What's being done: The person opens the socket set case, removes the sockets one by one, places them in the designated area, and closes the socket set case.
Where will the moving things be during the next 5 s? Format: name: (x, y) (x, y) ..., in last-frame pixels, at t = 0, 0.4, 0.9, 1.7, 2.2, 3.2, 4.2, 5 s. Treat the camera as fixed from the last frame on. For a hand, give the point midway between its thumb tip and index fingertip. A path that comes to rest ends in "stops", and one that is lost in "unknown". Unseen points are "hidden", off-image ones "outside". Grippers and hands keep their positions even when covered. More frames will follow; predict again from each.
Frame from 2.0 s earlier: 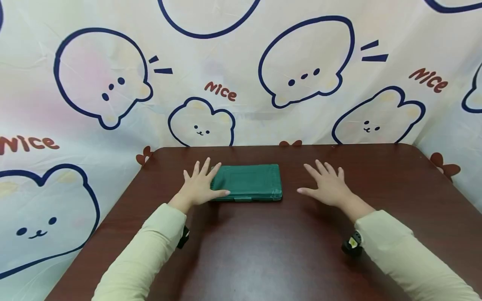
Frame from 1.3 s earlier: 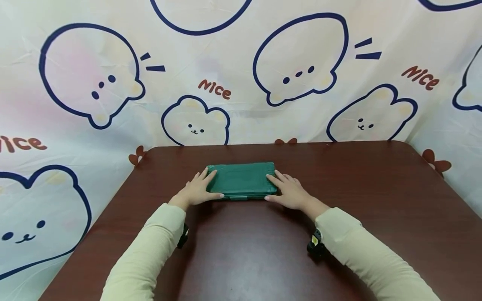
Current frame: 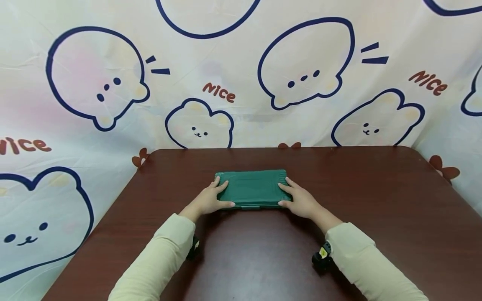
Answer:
green plastic socket set case: (252, 189) (271, 196) (290, 203) (289, 202) (290, 204) (290, 201) (289, 207) (285, 210)
left hand: (226, 192) (244, 198) (262, 206) (255, 212) (254, 211) (253, 208) (251, 210) (246, 207)

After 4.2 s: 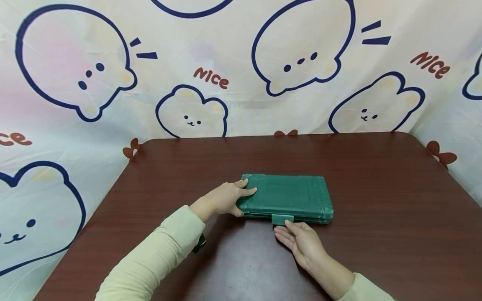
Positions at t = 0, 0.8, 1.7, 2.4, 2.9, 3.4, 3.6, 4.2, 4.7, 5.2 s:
green plastic socket set case: (285, 198) (281, 202) (280, 202) (280, 194) (279, 189) (278, 191) (276, 194) (275, 200) stops
small silver bit socket: hidden hidden hidden hidden (315, 155) (310, 157) (307, 160) (303, 169) stops
small silver bit socket: hidden hidden hidden hidden (307, 155) (301, 157) (299, 160) (296, 169) stops
small silver bit socket: hidden hidden hidden hidden (298, 155) (294, 157) (291, 160) (289, 169) stops
small silver bit socket: hidden hidden hidden hidden (289, 155) (286, 157) (283, 161) (281, 170) stops
left hand: (246, 202) (241, 199) (233, 204) (242, 209) (242, 210) stops
right hand: (281, 222) (313, 212) (316, 185) (320, 160) (312, 146) (306, 149) (304, 153) (299, 164) stops

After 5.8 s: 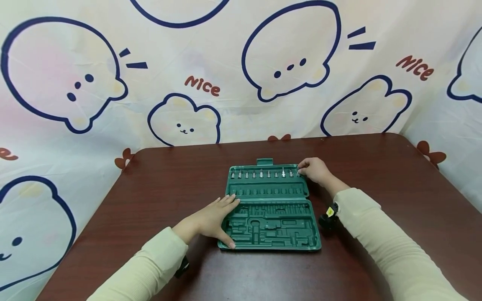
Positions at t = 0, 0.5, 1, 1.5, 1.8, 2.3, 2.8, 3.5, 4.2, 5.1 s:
small silver bit socket: (299, 174) (300, 173) (311, 171) (324, 178) stops
right hand: (293, 169) (295, 167) (308, 166) (319, 172) (319, 177) (318, 178) (318, 179) (316, 174) (294, 167) (287, 169)

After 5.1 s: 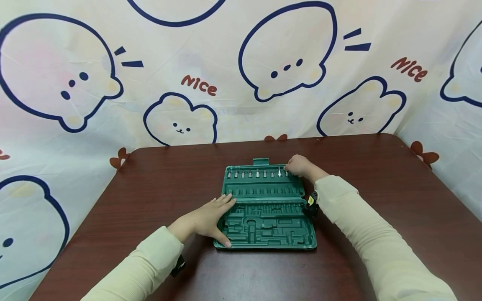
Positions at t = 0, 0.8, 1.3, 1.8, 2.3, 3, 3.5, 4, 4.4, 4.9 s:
small silver bit socket: (287, 173) (287, 173) (288, 170) (301, 168) (322, 172) (327, 181) stops
right hand: (283, 169) (281, 170) (284, 166) (297, 163) (317, 167) (321, 176) (318, 177) (319, 174) (310, 166) (288, 164)

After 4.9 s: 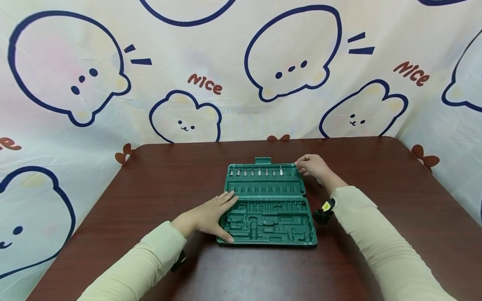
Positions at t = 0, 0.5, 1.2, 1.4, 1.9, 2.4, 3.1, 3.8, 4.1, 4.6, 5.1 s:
small silver bit socket: (281, 172) (281, 172) (282, 172) (282, 172) (282, 166) (293, 166) (328, 168) (334, 179) stops
right hand: (291, 163) (276, 165) (276, 166) (278, 166) (279, 160) (289, 160) (325, 162) (328, 172) stops

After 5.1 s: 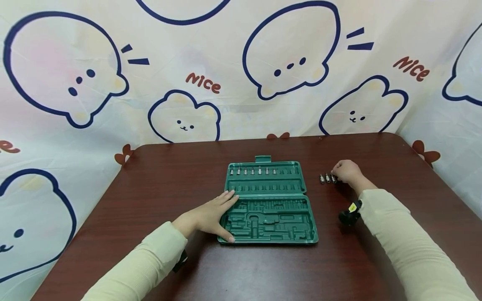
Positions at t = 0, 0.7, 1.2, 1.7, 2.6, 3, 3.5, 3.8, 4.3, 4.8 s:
small silver bit socket: (274, 171) (274, 171) (274, 171) (274, 171) (274, 171) (274, 171) (278, 163) (284, 162) (313, 164) (337, 171)
right hand: (327, 172) (311, 163) (284, 160) (271, 160) (270, 164) (270, 164) (276, 157) (281, 156) (310, 158) (333, 165)

